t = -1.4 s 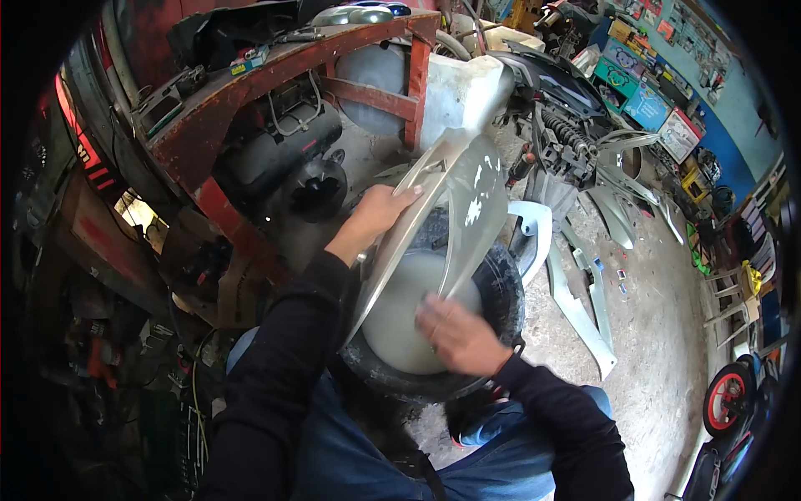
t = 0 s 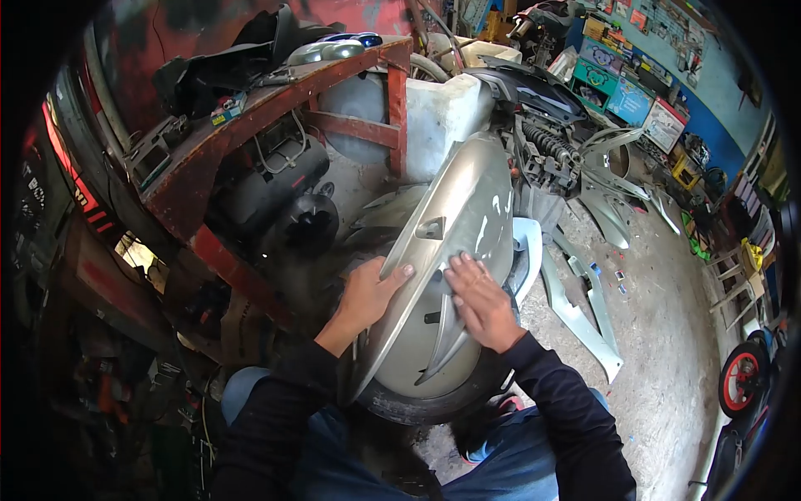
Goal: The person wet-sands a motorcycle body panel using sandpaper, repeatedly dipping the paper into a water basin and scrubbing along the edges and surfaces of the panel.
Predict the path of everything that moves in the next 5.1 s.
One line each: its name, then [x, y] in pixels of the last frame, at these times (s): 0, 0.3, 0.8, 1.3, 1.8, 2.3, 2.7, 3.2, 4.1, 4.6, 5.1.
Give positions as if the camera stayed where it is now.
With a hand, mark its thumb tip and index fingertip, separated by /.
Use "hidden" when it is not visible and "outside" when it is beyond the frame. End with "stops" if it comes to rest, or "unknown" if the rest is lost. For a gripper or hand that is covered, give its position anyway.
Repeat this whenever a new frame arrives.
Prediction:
small gray sandpaper piece: [446, 268] [441, 265] [426, 274] hidden hidden hidden [467, 229] [453, 245] [490, 213] hidden hidden
left hand: [409, 265]/[396, 274] [408, 268]/[395, 274] [397, 264]/[390, 276] [397, 270]/[386, 284] [382, 296]/[375, 309] [367, 311]/[360, 324] [375, 309]/[366, 322] [379, 300]/[370, 314] [426, 239]/[424, 240] [424, 210]/[408, 234] [414, 214]/[405, 242]
right hand: [454, 303]/[440, 280] [454, 295]/[438, 273] [441, 287]/[430, 261] [442, 285]/[432, 260] [457, 271]/[450, 243] [464, 258]/[460, 230] [465, 253]/[463, 228] [449, 268]/[448, 242] [494, 218]/[491, 200] [445, 222]/[450, 188] [465, 166]/[467, 143]

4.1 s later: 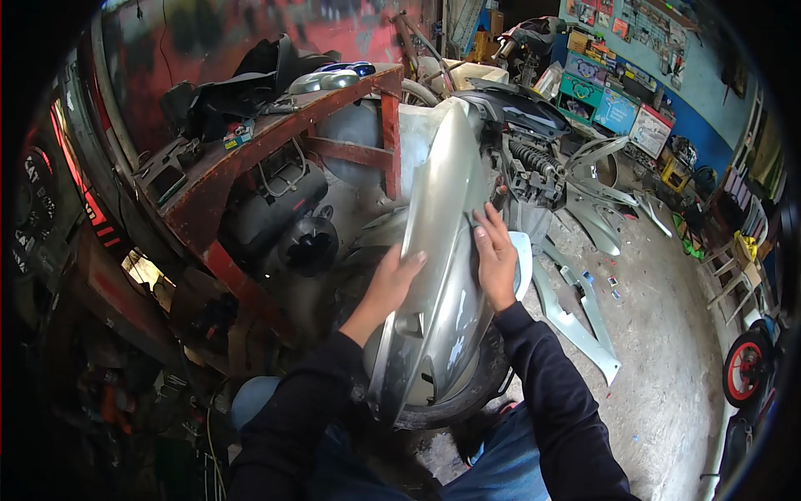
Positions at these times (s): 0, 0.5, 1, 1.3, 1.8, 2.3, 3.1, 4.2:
silver motorcycle body panel: [444, 257] [432, 253] [435, 246] [427, 240] [431, 248] [415, 253] [393, 246] [417, 252]
small gray sandpaper piece: [476, 224] hidden hidden hidden hidden [434, 189] hidden hidden
left hand: [419, 249]/[418, 252] [416, 225]/[404, 248] [408, 228]/[401, 254] [397, 221]/[398, 246] [394, 219]/[394, 247] [374, 206]/[389, 228] [338, 182]/[359, 200] [365, 189]/[377, 210]
right hand: [479, 228]/[477, 213] [435, 234]/[439, 204] [451, 184]/[453, 163] [427, 236]/[426, 207] [444, 190]/[441, 167] [444, 210]/[439, 184] [444, 287]/[442, 258] [449, 293]/[448, 266]

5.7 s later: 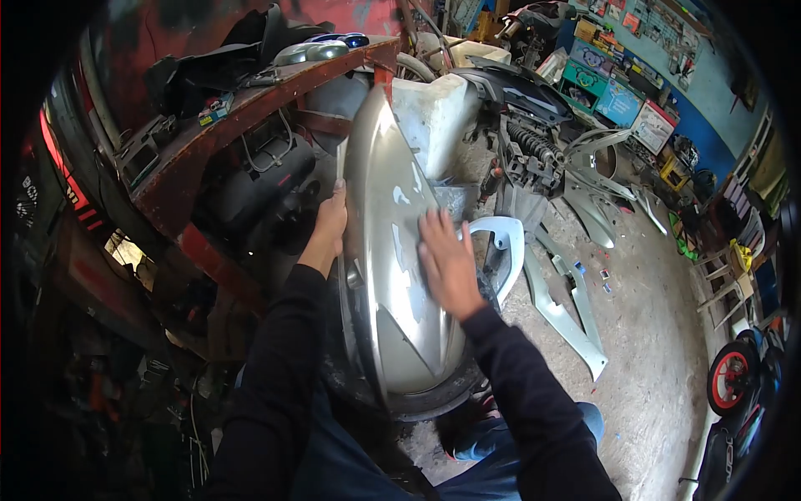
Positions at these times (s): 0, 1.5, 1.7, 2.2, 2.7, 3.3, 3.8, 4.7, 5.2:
silver motorcycle body panel: [390, 244] [418, 252] [417, 250] [405, 253] [432, 264] [421, 281] [434, 285] [414, 198] [400, 199]
small gray sandpaper piece: hidden hidden hidden [478, 294] [498, 301] hidden hidden [450, 231] [434, 223]
left hand: [339, 173]/[355, 192] [372, 191]/[384, 210] [368, 201]/[383, 218] [352, 198]/[371, 214] [393, 222]/[401, 219] [405, 271]/[391, 258] [417, 283]/[399, 258] [366, 206]/[380, 176] [364, 193]/[378, 178]
right hand: [427, 265]/[429, 234] [445, 275]/[448, 246] [421, 286]/[416, 256] [463, 317]/[459, 297] [495, 296]/[484, 290] [485, 295]/[474, 290] [484, 279]/[474, 288] [443, 212]/[442, 216] [427, 212]/[428, 215]

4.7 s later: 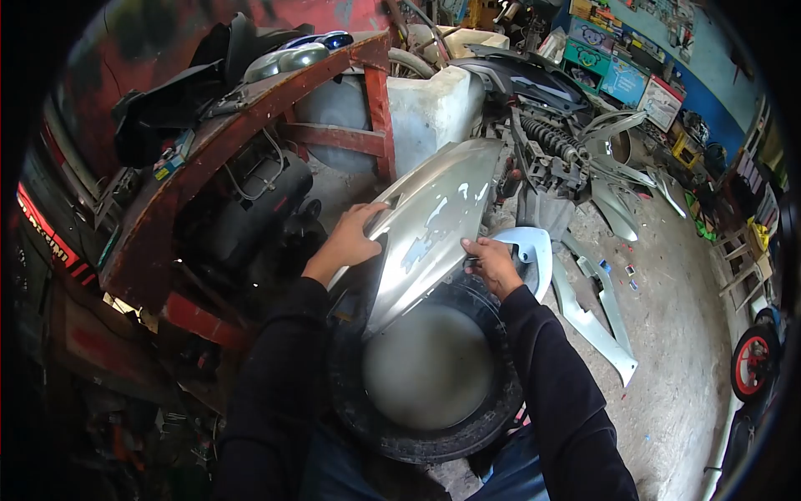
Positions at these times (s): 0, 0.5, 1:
silver motorcycle body panel: [428, 225] [411, 221] [416, 221]
small gray sandpaper piece: [473, 261] [452, 245] hidden
left hand: [372, 242]/[385, 204] [368, 219]/[383, 198] [381, 214]/[385, 196]
right hand: [463, 238]/[462, 242] [442, 233]/[444, 236] [441, 226]/[446, 227]

